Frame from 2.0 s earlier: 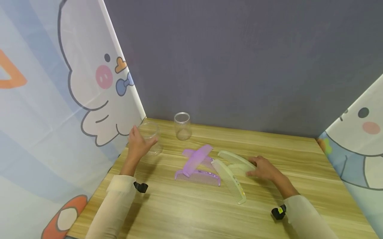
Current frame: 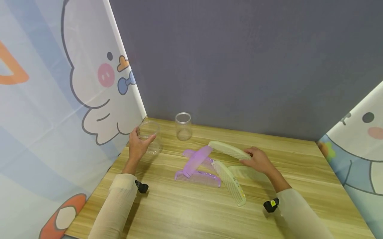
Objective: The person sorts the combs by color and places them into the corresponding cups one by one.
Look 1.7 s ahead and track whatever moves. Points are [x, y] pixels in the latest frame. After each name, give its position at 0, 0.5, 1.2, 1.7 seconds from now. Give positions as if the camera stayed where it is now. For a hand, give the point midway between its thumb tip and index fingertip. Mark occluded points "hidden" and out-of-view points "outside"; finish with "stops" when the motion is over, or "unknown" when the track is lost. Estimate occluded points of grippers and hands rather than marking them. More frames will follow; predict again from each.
pale green comb: [230, 149] [216, 142] [195, 131] [176, 129]
right hand: [243, 158] [229, 149] [207, 136] [187, 134]

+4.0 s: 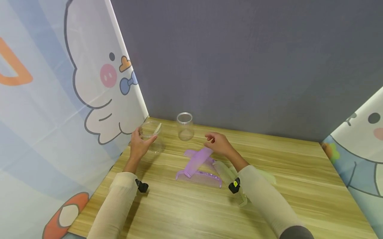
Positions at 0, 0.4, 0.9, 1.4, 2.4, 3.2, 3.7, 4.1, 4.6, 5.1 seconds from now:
pale green comb: [255, 173] [255, 173] [255, 173] [255, 173] [251, 173] [252, 172] [253, 164] [246, 159] [237, 153] [226, 148]
right hand: [205, 141] [221, 148] [241, 157] [253, 165] [266, 180] [268, 177] [271, 170] [264, 166] [254, 159] [243, 154]

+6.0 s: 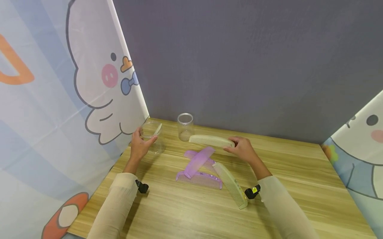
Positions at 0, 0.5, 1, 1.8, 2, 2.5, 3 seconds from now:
pale green comb: [212, 141] [201, 137] [189, 131] [175, 127] [172, 127] [157, 132] [157, 132]
right hand: [226, 145] [214, 141] [201, 134] [184, 129] [180, 126] [171, 121] [181, 133]

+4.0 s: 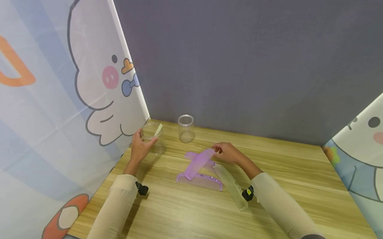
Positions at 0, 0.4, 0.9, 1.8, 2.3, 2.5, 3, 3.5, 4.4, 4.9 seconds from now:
pale green comb with flower print: [232, 186] [232, 186] [232, 186] [231, 178] [231, 175] [231, 175] [231, 174] [230, 168] [230, 158] [224, 152]
right hand: [212, 154] [223, 163] [229, 178] [230, 182] [232, 179] [239, 184] [245, 183] [244, 174] [246, 161] [239, 155]

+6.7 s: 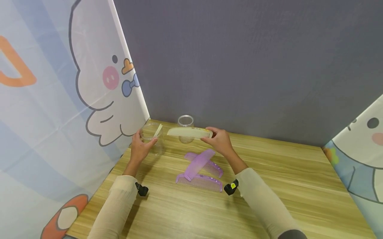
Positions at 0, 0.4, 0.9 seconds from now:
pale green comb with flower print: [190, 133] [181, 129] [173, 127]
right hand: [203, 134] [193, 130] [183, 125]

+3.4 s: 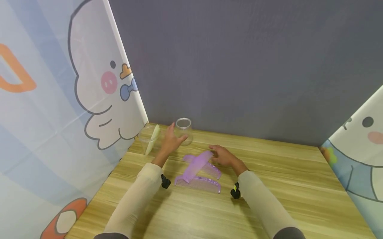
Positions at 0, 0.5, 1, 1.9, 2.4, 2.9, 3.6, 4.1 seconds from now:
purple comb: [197, 166] [198, 166] [196, 165] [196, 161] [204, 152] [210, 140] [207, 127] [202, 124]
right hand: [210, 155] [208, 156] [208, 158] [209, 161] [220, 152] [225, 141] [223, 131] [215, 124]

